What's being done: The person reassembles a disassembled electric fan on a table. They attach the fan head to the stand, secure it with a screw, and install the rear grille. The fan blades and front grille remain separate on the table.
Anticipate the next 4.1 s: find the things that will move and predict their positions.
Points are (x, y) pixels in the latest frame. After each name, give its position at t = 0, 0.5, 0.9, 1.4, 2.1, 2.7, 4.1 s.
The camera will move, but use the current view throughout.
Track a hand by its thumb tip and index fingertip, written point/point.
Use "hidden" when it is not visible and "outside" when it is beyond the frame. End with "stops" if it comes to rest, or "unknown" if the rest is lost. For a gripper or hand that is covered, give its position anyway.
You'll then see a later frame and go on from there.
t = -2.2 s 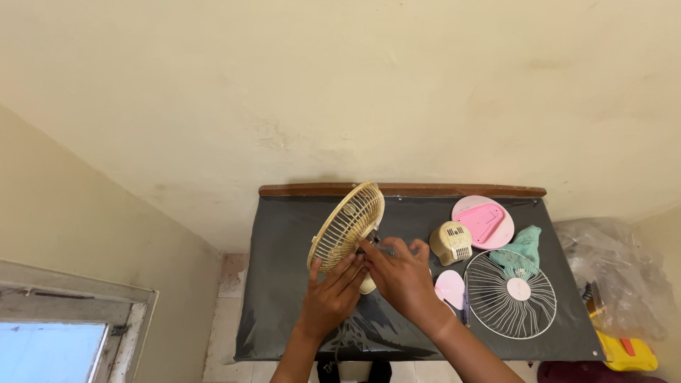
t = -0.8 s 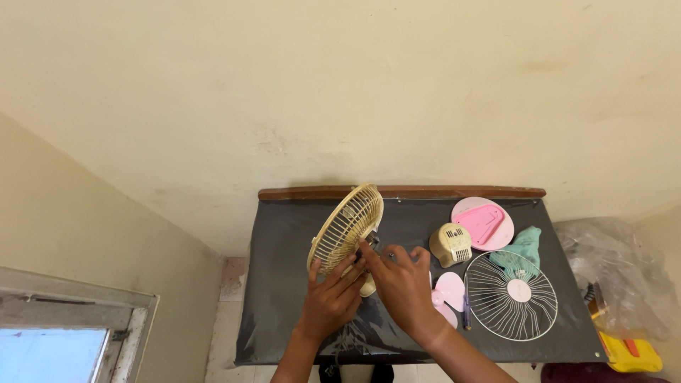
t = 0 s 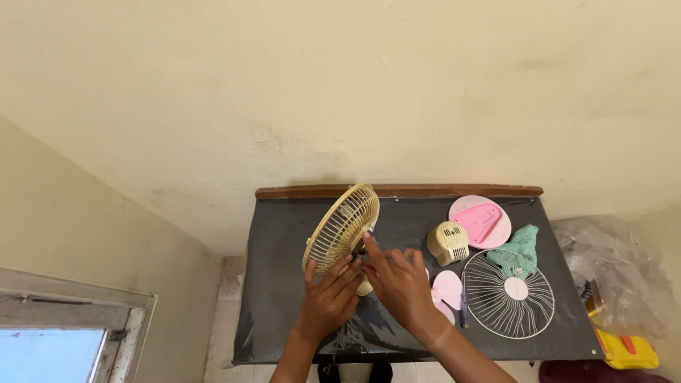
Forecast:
left hand: (355, 286)/(363, 275) (355, 286)/(361, 278) (355, 284)/(359, 274) (352, 281)/(356, 272) (348, 284)/(347, 274) (350, 283)/(349, 272) (355, 284)/(355, 268)
right hand: (366, 267)/(366, 237) (377, 263)/(381, 249) (366, 274)/(367, 253) (360, 266)/(363, 253) (357, 264)/(362, 255) (360, 268)/(364, 258) (363, 270)/(367, 261)

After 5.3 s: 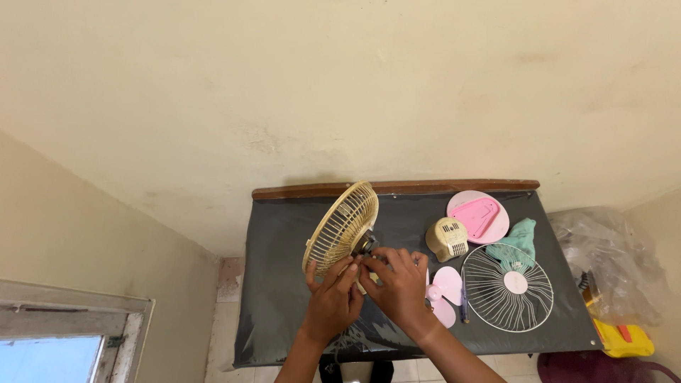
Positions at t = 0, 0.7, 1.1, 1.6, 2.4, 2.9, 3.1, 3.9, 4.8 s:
left hand: (356, 282)/(354, 265) (356, 283)/(353, 262) (357, 283)/(352, 261) (357, 284)/(353, 262) (354, 285)/(350, 266) (354, 283)/(350, 267) (354, 284)/(351, 267) (358, 288)/(365, 271) (381, 306)/(390, 293)
right hand: (362, 268)/(366, 262) (364, 269)/(363, 260) (363, 269)/(365, 259) (363, 269)/(366, 260) (365, 273)/(365, 265) (376, 275)/(375, 261) (378, 274)/(377, 260) (417, 283)/(418, 268) (439, 294)/(441, 280)

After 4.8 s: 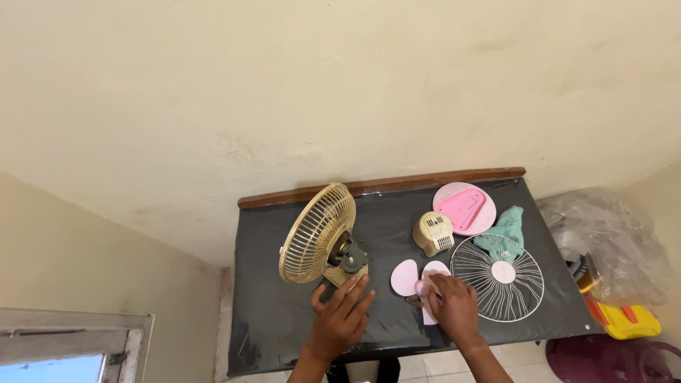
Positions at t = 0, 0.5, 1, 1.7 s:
left hand: (363, 309)/(371, 295) (377, 307)/(383, 288) (370, 282)/(363, 269) (355, 266)/(352, 251)
right hand: (428, 291)/(430, 276) (433, 300)/(437, 284) (434, 284)/(440, 270) (439, 256)/(458, 232)

